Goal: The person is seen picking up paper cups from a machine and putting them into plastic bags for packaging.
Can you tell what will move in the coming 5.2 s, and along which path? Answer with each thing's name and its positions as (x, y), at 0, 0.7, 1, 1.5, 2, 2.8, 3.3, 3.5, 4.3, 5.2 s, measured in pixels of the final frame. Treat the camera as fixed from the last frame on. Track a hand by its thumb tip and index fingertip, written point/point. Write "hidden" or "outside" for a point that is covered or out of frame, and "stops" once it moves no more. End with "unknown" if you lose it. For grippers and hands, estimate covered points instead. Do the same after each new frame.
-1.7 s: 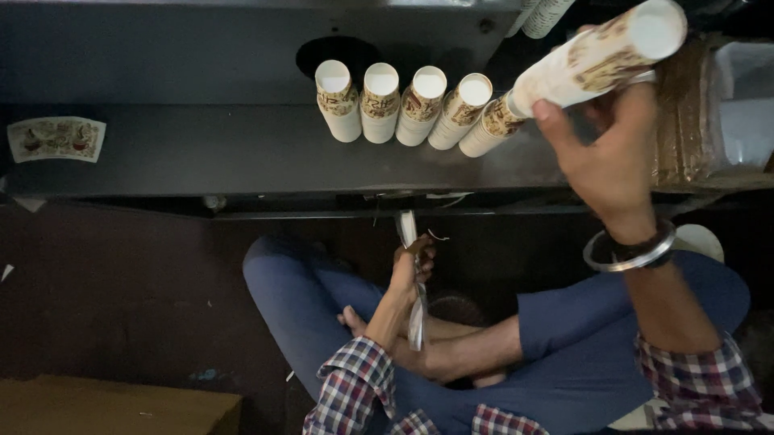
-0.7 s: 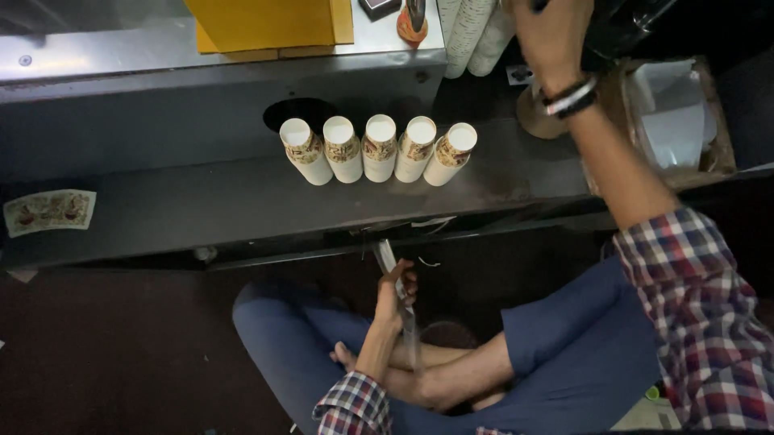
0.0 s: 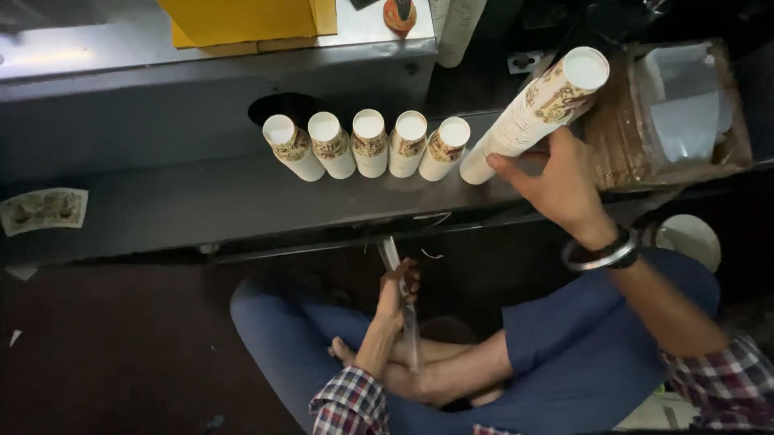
stack of printed paper cups: (490, 155) (474, 160) (478, 153) stops
stack of printed paper cups: (542, 106) (531, 101) (597, 83) (525, 161) (510, 160) (510, 160) (510, 160) (510, 160) (510, 160) (506, 183)
short stack of printed paper cups: hidden hidden hidden hidden (571, 127) (501, 121) stops
bunch of clear plastic bags: (404, 302) (401, 297) (410, 292) (405, 283) (407, 281) (421, 306) (446, 326) (445, 318) (424, 277) (486, 253)
clear plastic bag: hidden hidden hidden hidden hidden hidden (474, 295) (481, 287) (439, 307) (513, 176)
left hand: (406, 261)/(414, 263) (392, 257)/(406, 257) (389, 261)/(405, 253) (415, 269)/(419, 261) (413, 271)/(420, 264) (436, 276)/(440, 277) (480, 317)/(478, 306) (469, 329)/(468, 298) (460, 272)/(457, 285) (479, 201)/(483, 198)
right hand: (490, 162)/(518, 119) (487, 154)/(511, 122) (529, 134)/(569, 65) (500, 188)/(522, 176) (544, 152)/(581, 113) (544, 168)/(561, 131) (493, 258)/(493, 260) (526, 254)/(522, 244) (480, 280)/(478, 290) (516, 167)/(517, 152)

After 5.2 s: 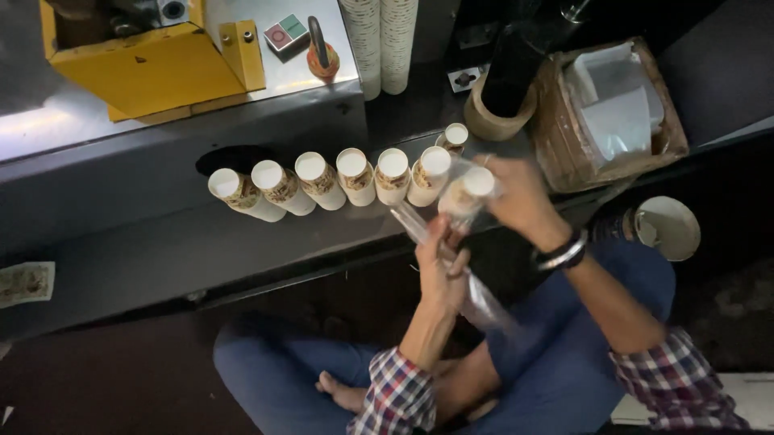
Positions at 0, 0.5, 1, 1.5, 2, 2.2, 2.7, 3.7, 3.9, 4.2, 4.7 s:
stack of printed paper cups: (428, 176) (428, 176) (428, 176) (428, 176) (428, 176) (428, 176) (428, 176) (428, 176) (432, 183) (427, 296) (408, 398)
stack of printed paper cups: (463, 199) (422, 397) (407, 382) (327, 366) hidden hidden hidden hidden hidden hidden hidden
bunch of clear plastic bags: (453, 272) (414, 297) (389, 310) (342, 328) (376, 367) (391, 351) (384, 317) (406, 301) (445, 289) (383, 262) (375, 378)
clear plastic bag: (466, 193) (427, 379) (406, 380) (312, 373) hidden hidden hidden hidden hidden hidden hidden
clear plastic bag: hidden hidden hidden hidden hidden (409, 320) (392, 397) (447, 241) (432, 192) (424, 304) (404, 382)
left hand: (439, 221)/(443, 217) (440, 320)/(437, 318) (406, 327)/(406, 312) (343, 331)/(366, 311) (406, 339)/(408, 339) (419, 354)/(417, 344) (407, 321)/(412, 319) (429, 245)/(436, 234) (414, 192)/(416, 181) (402, 261)/(408, 257) (399, 363)/(407, 351)
right hand: (465, 185)/(464, 170) (428, 376)/(413, 375) (408, 353)/(400, 321) (394, 371)/(391, 354) (385, 325)/(391, 282) (413, 300)/(412, 298) (400, 321)/(389, 309) (454, 200)/(450, 193) (423, 156)/(428, 128) (417, 241)/(420, 233) (432, 307)/(417, 309)

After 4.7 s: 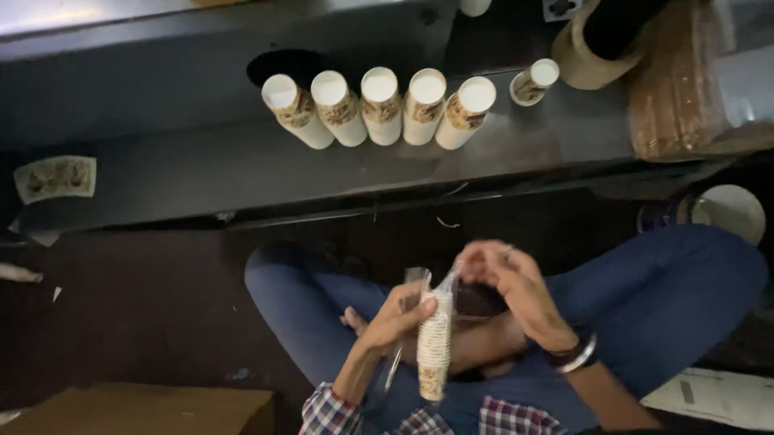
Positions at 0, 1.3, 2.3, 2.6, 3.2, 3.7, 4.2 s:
stack of printed paper cups: (466, 112) (466, 112) (466, 112) (466, 112) (466, 112) (456, 119) (412, 353)
bunch of clear plastic bags: (405, 320) (423, 303) (445, 286) (455, 286) (462, 325) (467, 130) (423, 327)
left hand: (434, 310)/(441, 299) (424, 276)/(432, 291) (432, 268)/(445, 260) (443, 271)/(450, 266) (443, 317)/(456, 297) (435, 121)/(448, 107) (449, 255)/(447, 255)
right hand: (479, 259)/(460, 260) (442, 266)/(444, 262) (456, 257)/(441, 257) (472, 246)/(463, 240) (471, 318)/(471, 320) (481, 72)/(458, 56) (431, 325)/(430, 329)

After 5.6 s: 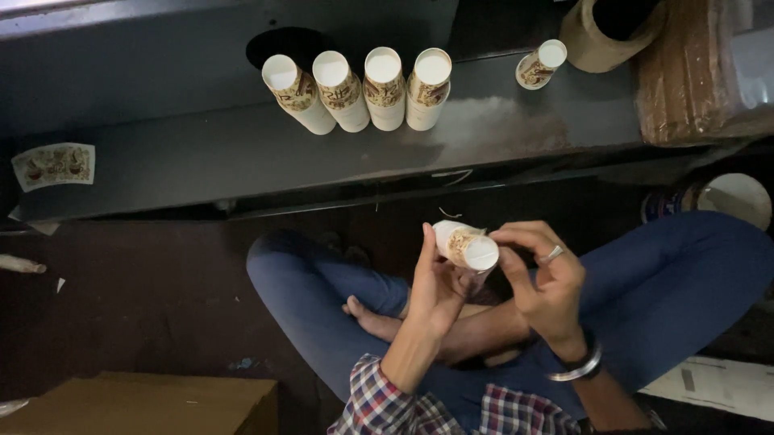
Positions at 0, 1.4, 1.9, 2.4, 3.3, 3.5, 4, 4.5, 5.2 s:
stack of printed paper cups: hidden hidden hidden hidden (561, 174) (504, 182) (535, 107) (477, 90) (474, 90)
stack of printed paper cups: hidden hidden hidden hidden (476, 273) (465, 305) (443, 266) (406, 258) (487, 210)
right hand: (500, 248)/(498, 234) (617, 143)/(625, 103) unknown

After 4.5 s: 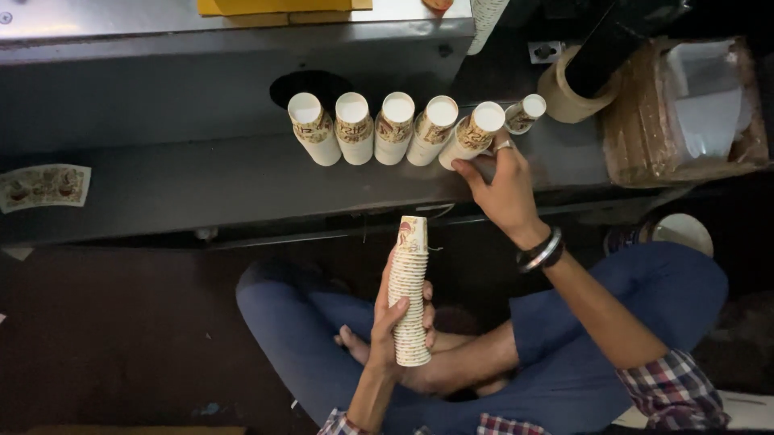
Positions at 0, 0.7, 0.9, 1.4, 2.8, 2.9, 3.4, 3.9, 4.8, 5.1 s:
short stack of printed paper cups: (524, 114) (524, 114) (524, 114) (524, 114) (484, 69) (477, 69) stops
stack of printed paper cups: (410, 290) (485, 243) (473, 242) (517, 145) (501, 145) stops
bunch of clear plastic bags: hidden hidden hidden hidden hidden hidden (724, 108) (742, 93) (754, 86) outside
left hand: (405, 300)/(397, 249) (429, 269)/(452, 263) (430, 265)/(451, 266) (425, 260)/(444, 251) (426, 255)/(437, 247) (424, 257)/(434, 246) (433, 256)/(446, 252) (446, 261)/(457, 259) (468, 263)/(474, 259) (495, 261)/(499, 257)
right hand: (454, 161)/(477, 129) (491, 239)/(500, 204) (456, 271)/(471, 232) (494, 162)/(529, 128) (508, 87)/(520, 50) (553, 84)/(559, 46) (698, 136)/(708, 133) (746, 122)/(752, 118) outside/(773, 114) outside

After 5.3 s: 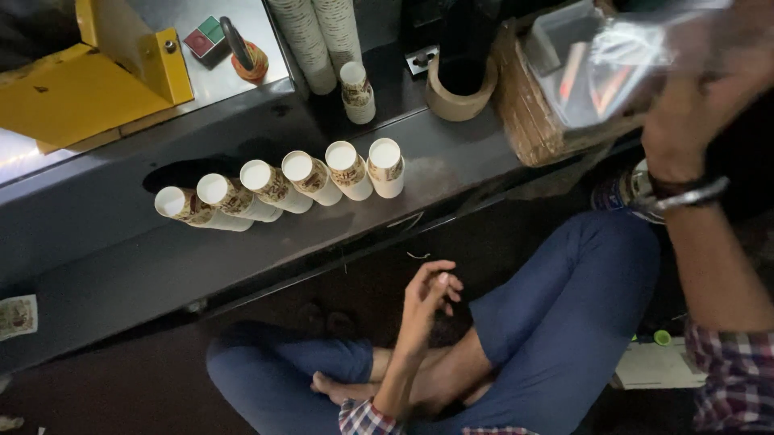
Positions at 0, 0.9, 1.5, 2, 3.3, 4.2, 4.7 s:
bunch of clear plastic bags: (641, 54) (385, 317) (362, 334) (383, 350) (379, 360) (349, 378) (394, 275)
clear plastic bag: hidden hidden hidden hidden (481, 331) (415, 363) (402, 199)
left hand: (445, 275)/(453, 266) (375, 301)/(377, 282) (342, 300)/(342, 289) (397, 321)/(377, 280) (395, 324)/(400, 318) (414, 353)/(411, 348) (377, 205)/(367, 186)
right hand: (691, 62)/(734, 28) (398, 328)/(396, 313) (403, 380)/(406, 379) (384, 308)/(379, 289) (438, 294)/(429, 257) (417, 369)/(416, 363) (364, 172)/(371, 136)

